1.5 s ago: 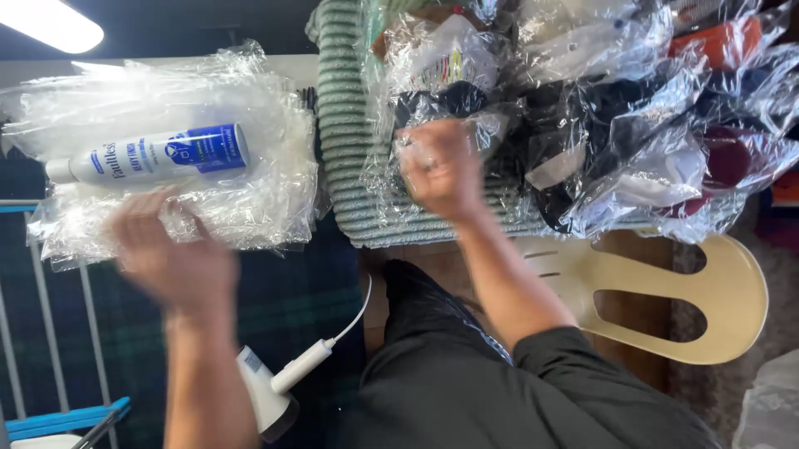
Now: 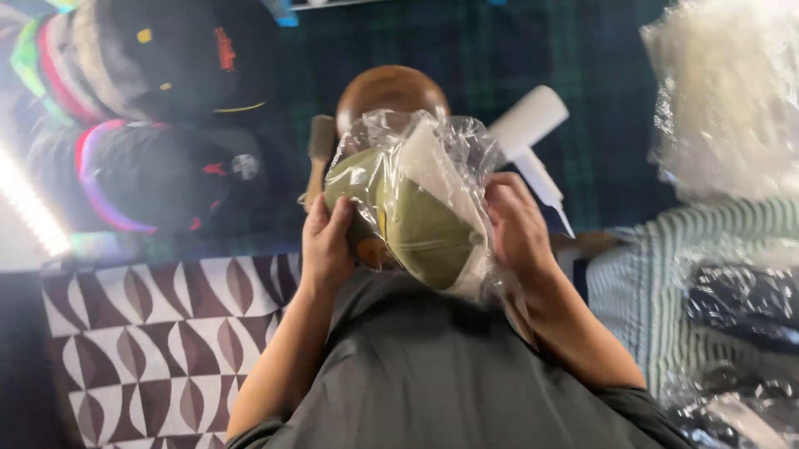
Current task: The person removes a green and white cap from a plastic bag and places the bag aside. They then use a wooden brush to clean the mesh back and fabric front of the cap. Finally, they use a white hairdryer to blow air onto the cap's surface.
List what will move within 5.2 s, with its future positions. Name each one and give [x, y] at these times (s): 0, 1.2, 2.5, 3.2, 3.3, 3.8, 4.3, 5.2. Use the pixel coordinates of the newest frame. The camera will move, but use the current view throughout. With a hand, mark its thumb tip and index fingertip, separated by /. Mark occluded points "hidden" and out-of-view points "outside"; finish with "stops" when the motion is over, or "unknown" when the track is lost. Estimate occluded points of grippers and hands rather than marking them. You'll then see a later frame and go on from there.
green and white mesh cap: [409, 210] [289, 303] [333, 243] [314, 257] [303, 265] [288, 271] [307, 264] [433, 170]
clear plastic bag: [422, 200] [273, 288] [348, 195] [334, 235] [331, 232] [317, 214] [334, 237] [300, 265]
left hand: [347, 192]/[348, 199] [202, 291]/[233, 250] [306, 299]/[249, 300] [259, 287]/[264, 289] [245, 299]/[249, 303] [231, 311]/[234, 313] [248, 302]/[248, 304] [205, 345]/[199, 357]
right hand: [493, 194]/[477, 192] [377, 249]/[371, 244] [428, 168]/[434, 126] [395, 197]/[390, 172] [413, 169]/[411, 162] [463, 173]/[453, 146] [430, 176]/[418, 159] [477, 148]/[477, 131]

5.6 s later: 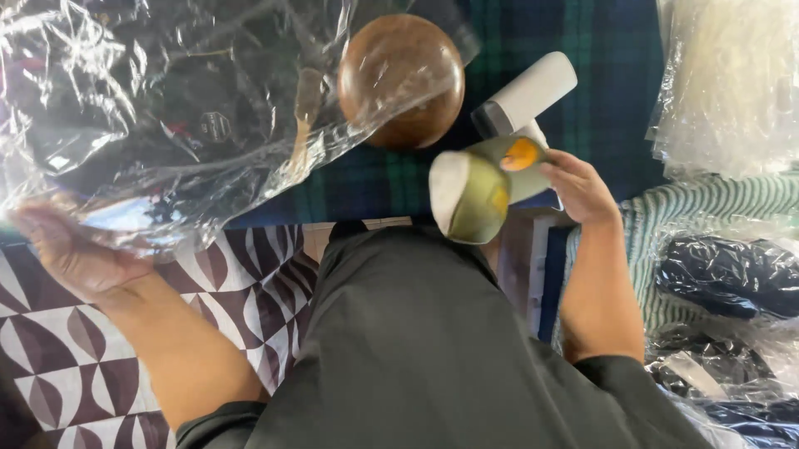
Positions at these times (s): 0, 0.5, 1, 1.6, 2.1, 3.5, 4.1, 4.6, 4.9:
green and white mesh cap: [484, 190] [451, 192] stops
clear plastic bag: [200, 112] [368, 79] [437, 98] [403, 95] [384, 179] outside outside outside outside
left hand: [29, 210]/[9, 212] [177, 182]/[181, 185] [269, 174]/[246, 137] [312, 192]/[211, 96] [208, 104]/[203, 105] outside outside outside outside
right hand: [543, 166]/[536, 155] [477, 140]/[479, 121] [509, 126]/[487, 100] [539, 154]/[566, 54] [577, 168]/[572, 5] outside outside outside outside

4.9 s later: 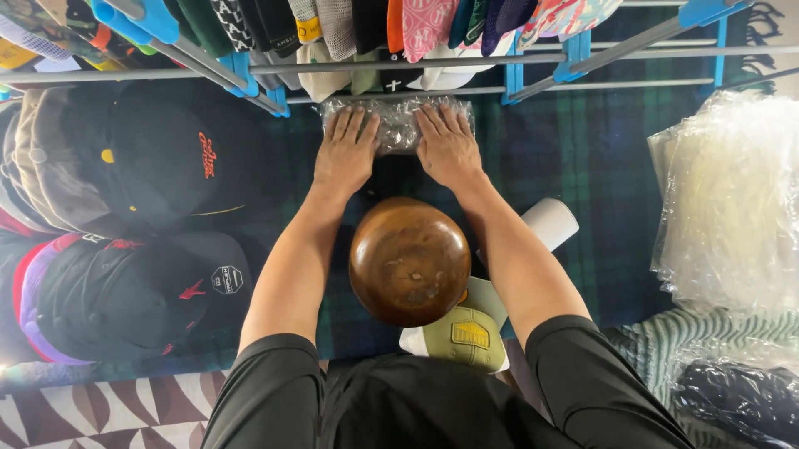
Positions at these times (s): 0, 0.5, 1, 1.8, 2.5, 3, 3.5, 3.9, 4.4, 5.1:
green and white mesh cap: [459, 331] [459, 331] [459, 331] [459, 345] [483, 371] [431, 340] [421, 333] [448, 405] [407, 352] [411, 284]
clear plastic bag: [397, 126] [395, 122] [394, 118] [397, 151] stops
left hand: [376, 141]/[376, 114] [378, 139]/[366, 107] [375, 134]/[353, 100] [337, 317]/[334, 308] [409, 430]/[397, 366] [414, 399]/[437, 383] [346, 372]/[349, 367] outside [402, 334]/[397, 325] [390, 200]/[372, 219]
right hand: [420, 139]/[417, 111] [423, 128]/[421, 102] [420, 126]/[431, 98] [455, 323]/[463, 292] [595, 395]/[594, 371] [498, 354]/[494, 349] [513, 354]/[515, 352] [529, 401]/[508, 337] [449, 340]/[445, 314] [441, 240]/[430, 217]

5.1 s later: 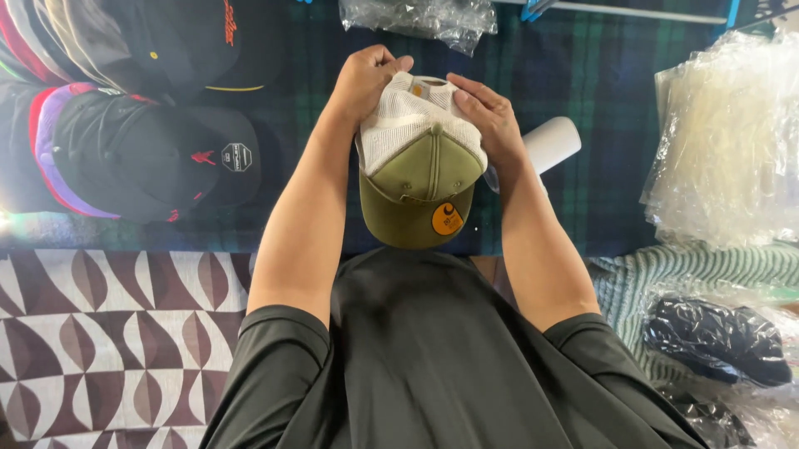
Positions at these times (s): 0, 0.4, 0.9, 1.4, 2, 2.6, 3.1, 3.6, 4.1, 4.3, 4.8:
green and white mesh cap: [419, 162] [422, 160] [420, 158] [420, 156] [420, 157] [421, 163] [425, 190] [426, 253] [420, 253] stops
left hand: [411, 61]/[392, 79] [381, 51]/[380, 76] [347, 172]/[347, 159] [370, 187]/[367, 177] [371, 86]/[374, 96] [401, 92]/[390, 75] [393, 167]/[395, 115] [415, 244]/[425, 206] [421, 244]/[432, 209] [424, 246]/[438, 212] [416, 240]/[432, 205]
right hand: [457, 95]/[447, 80] [469, 84]/[457, 76] [499, 136]/[486, 119] [467, 184]/[470, 171] [479, 87]/[468, 82] [453, 106]/[455, 83] [458, 170]/[462, 128] [441, 240]/[421, 231] [436, 244]/[432, 239] [442, 243]/[441, 247] [432, 253]/[431, 251]

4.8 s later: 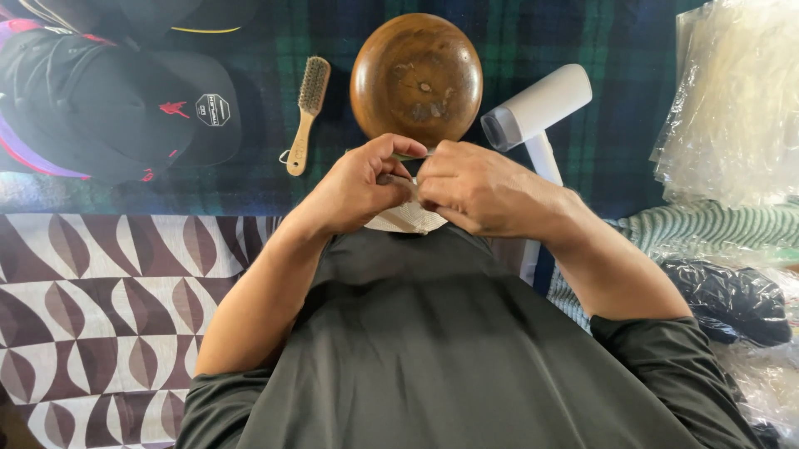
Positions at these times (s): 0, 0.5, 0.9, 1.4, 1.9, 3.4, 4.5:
left hand: [408, 195]/[426, 155] [368, 185]/[390, 172] [382, 187]/[397, 172] [387, 183]/[402, 170] [406, 187]/[403, 169] [401, 193]/[405, 179] [403, 194]/[415, 174]
right hand: [425, 209]/[424, 205] [467, 214]/[457, 225] [423, 184]/[417, 181] [412, 179]/[401, 177] [410, 179]/[403, 172] [430, 185]/[422, 174] [435, 194]/[426, 178]

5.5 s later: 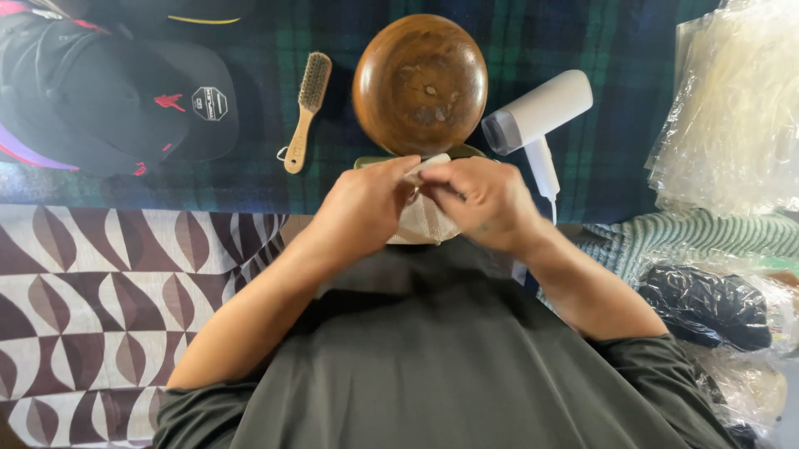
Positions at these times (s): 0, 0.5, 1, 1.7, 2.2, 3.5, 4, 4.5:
green and white mesh cap: [422, 203] [421, 205] [422, 202] [417, 201] [413, 202] [416, 115] [415, 110] [415, 119]
left hand: [410, 185]/[423, 161] [410, 187]/[420, 175] [419, 191]/[418, 180] [406, 186]/[404, 181] [415, 178]/[419, 185] [343, 118]/[338, 108] [359, 143]/[358, 138] [374, 35]/[389, 29]
right hand: [424, 180]/[414, 177] [432, 178]/[432, 166] [431, 184]/[420, 175] [433, 181]/[426, 172] [432, 186]/[426, 175] [494, 107]/[484, 99] [454, 153]/[458, 144] [478, 56]/[458, 43]

